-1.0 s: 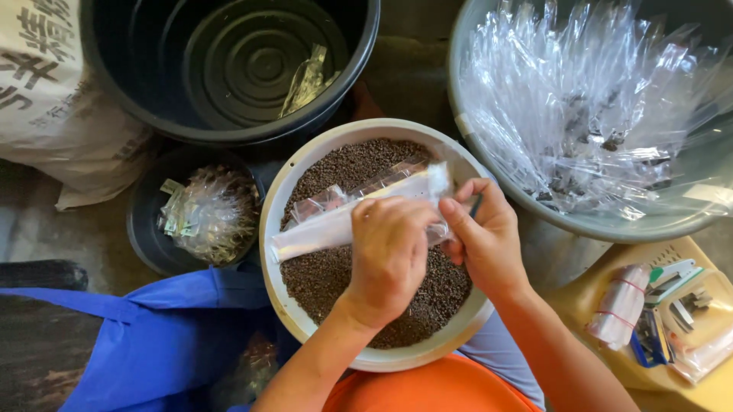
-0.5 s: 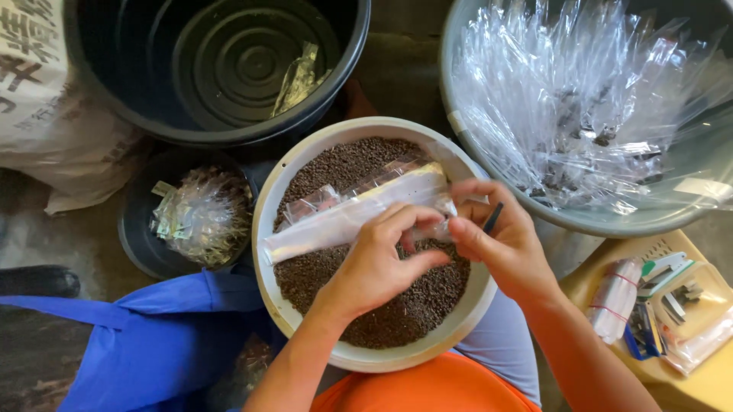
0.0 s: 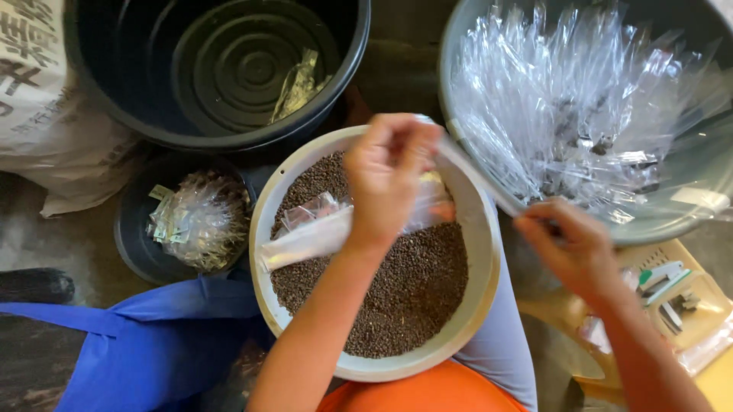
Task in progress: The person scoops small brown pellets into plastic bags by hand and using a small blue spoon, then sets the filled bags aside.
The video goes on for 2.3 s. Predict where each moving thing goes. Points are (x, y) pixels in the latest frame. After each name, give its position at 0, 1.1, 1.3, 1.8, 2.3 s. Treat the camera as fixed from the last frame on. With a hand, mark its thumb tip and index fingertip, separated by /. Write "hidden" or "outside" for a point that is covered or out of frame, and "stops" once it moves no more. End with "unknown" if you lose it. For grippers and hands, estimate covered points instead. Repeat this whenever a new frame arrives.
small clear plastic bag: (472, 169) (412, 262) (389, 297) (421, 302) hidden
small dark blue spoon: (552, 229) (442, 216) (423, 213) (547, 186) (400, 255)
left hand: (434, 130)/(431, 132) (425, 299)/(401, 290) (439, 299)/(376, 269) (449, 238)/(440, 228) (434, 244)/(436, 240)
right hand: (522, 226)/(523, 222) (497, 246)/(480, 207) (416, 230)/(424, 235) (535, 190)/(508, 195) (425, 245)/(419, 240)

